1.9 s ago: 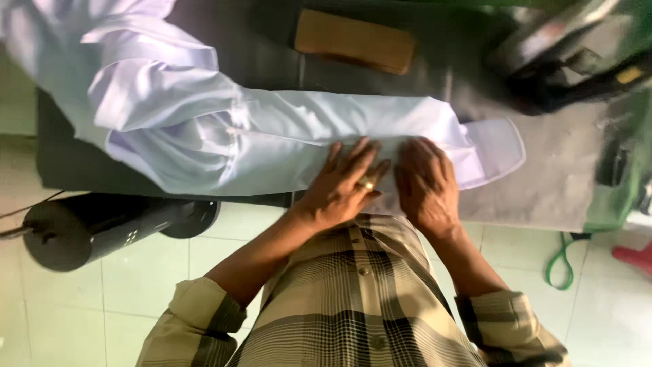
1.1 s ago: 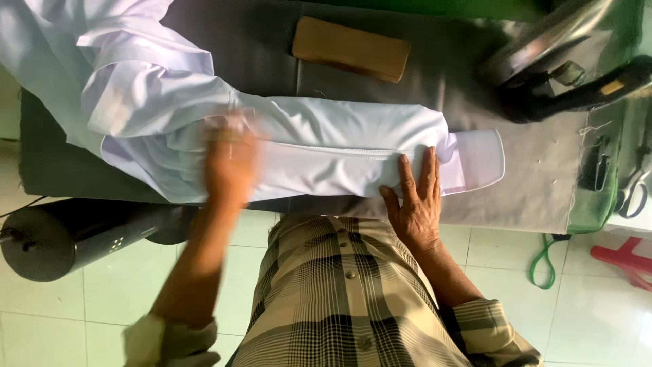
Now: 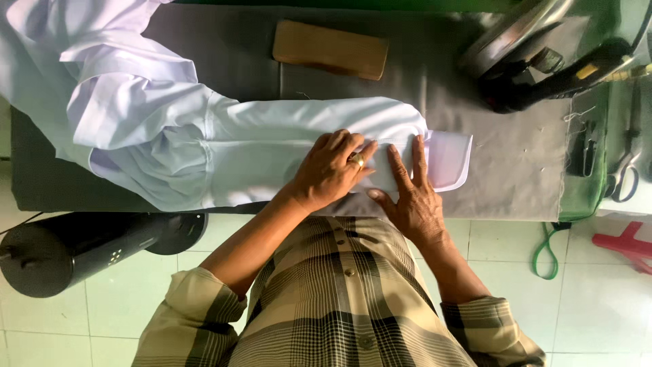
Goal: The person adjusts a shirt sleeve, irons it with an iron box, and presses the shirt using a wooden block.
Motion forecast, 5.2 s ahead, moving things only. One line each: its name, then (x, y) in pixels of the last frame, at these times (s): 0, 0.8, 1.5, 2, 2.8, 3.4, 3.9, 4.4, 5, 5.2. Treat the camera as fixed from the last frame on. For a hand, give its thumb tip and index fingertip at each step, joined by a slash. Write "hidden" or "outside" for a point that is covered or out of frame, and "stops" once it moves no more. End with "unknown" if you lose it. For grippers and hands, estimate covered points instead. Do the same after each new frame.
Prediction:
black and steel steam iron: (532, 59) (532, 59) (532, 59) (532, 59) (532, 59) (532, 59) (527, 47) (459, 155) (384, 145) (354, 144)
left hand: (370, 169)/(374, 146) (374, 169)/(376, 143) (277, 167)/(263, 127) (336, 145)/(335, 142) (364, 164)/(366, 148) (361, 170)/(367, 151) (363, 179)/(363, 154) (365, 187)/(364, 155) (277, 165)/(239, 112) (258, 165)/(211, 112)
right hand: (369, 189)/(390, 144) (387, 174)/(383, 105) (365, 189)/(367, 146) (361, 189)/(366, 146) (371, 187)/(377, 145) (377, 185)/(389, 142) (530, 69)/(550, 64) (465, 155)/(480, 143) (389, 153)/(392, 141) (359, 151)/(365, 141)

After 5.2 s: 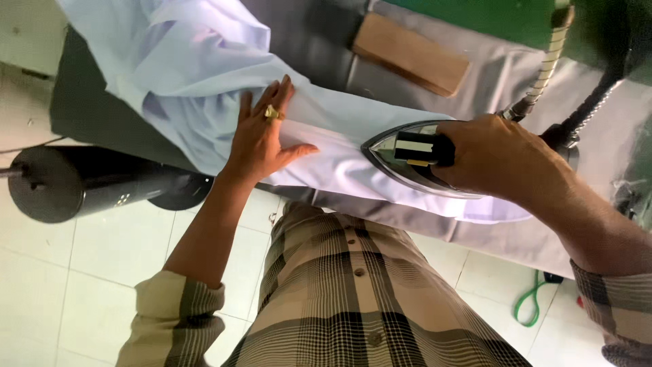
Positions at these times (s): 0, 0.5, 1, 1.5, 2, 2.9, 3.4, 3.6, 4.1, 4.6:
black and steel steam iron: (433, 158) (378, 144) (368, 148) (346, 137) (308, 125) (519, 175) (464, 161) (414, 146) (299, 121) (269, 116)
left hand: (316, 151)/(290, 86) (283, 144)/(251, 80) (302, 145)/(290, 91) (303, 151)/(286, 83) (265, 126)/(241, 65) (334, 158)/(339, 99) (336, 158)/(338, 98) (328, 155)/(325, 88) (280, 158)/(245, 77) (242, 141)/(227, 76)
right hand: (437, 166)/(443, 157) (375, 145)/(394, 140) (360, 140)/(383, 133) (326, 123)/(362, 130) (301, 119)/(317, 119) (525, 154)/(542, 159) (464, 166)/(470, 157) (401, 163)/(417, 141) (283, 122)/(313, 118) (230, 118)/(288, 113)

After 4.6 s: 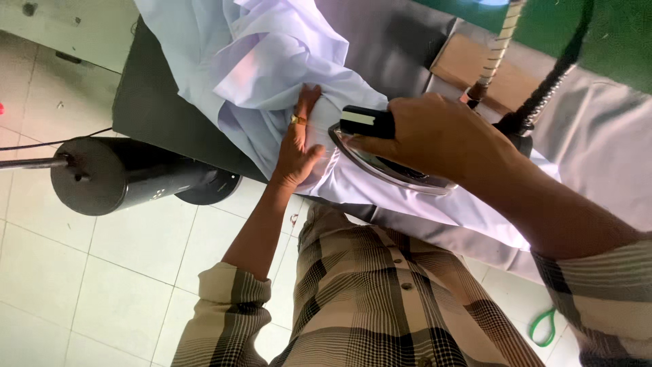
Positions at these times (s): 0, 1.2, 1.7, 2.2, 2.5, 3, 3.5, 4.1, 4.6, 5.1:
white long-sleeved shirt: (311, 107) (311, 107) (311, 107) (311, 107) (311, 107) (311, 107) (311, 107) (311, 107) (333, 120) (266, 103)
black and steel steam iron: (392, 148) (519, 199) (616, 220) (595, 228) (582, 226) (626, 236) outside outside stops
rectangular wooden block: (487, 74) (487, 74) (487, 74) (518, 54) (366, 146) (451, 172) (548, 201) (502, 84) (495, 82) (495, 82)
left hand: (329, 159)/(314, 92) (351, 137)/(327, 81) (412, 99)/(405, 49) (493, 87)/(544, 52) (363, 166)/(388, 139) (447, 197)/(490, 177) (553, 223)/(595, 211) (500, 101)/(534, 91) (368, 107)/(356, 103) (208, 20)/(203, 11)
right hand: (349, 146)/(396, 141) (518, 197)/(529, 185) (598, 221)/(603, 221) (588, 225)/(598, 223) (579, 225)/(591, 218) (612, 215)/(621, 227) outside outside (648, 272)/(651, 245) (548, 234)/(561, 258)

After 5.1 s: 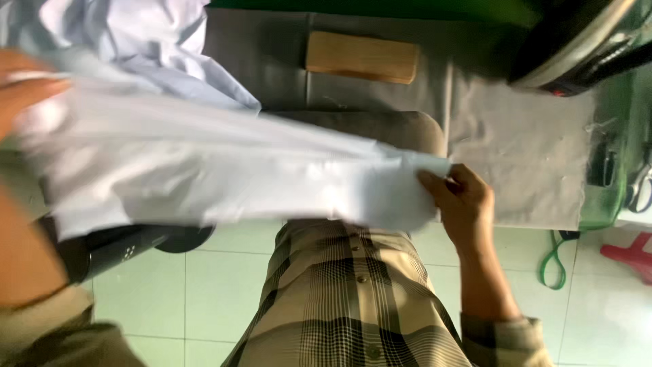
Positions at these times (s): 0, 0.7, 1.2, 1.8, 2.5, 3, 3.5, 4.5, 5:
white long-sleeved shirt: (168, 138) (196, 133) (206, 126) (204, 118) (213, 122) (213, 122) (216, 121) (220, 117) (217, 116)
left hand: (61, 82)/(58, 75) (311, 178)/(283, 125) (348, 158)/(348, 146) (380, 164)/(384, 161) (386, 171)/(393, 165) (379, 195)/(386, 166) (383, 182)/(383, 161) (385, 201)/(385, 169) (412, 182)/(386, 133)
right hand: (424, 176)/(441, 194) (451, 155)/(461, 170) (443, 156)/(453, 160) (439, 164)/(446, 168) (439, 164)/(435, 160) (416, 179)/(426, 161) (406, 184)/(416, 163) (446, 199)/(446, 173) (443, 138)/(452, 129)

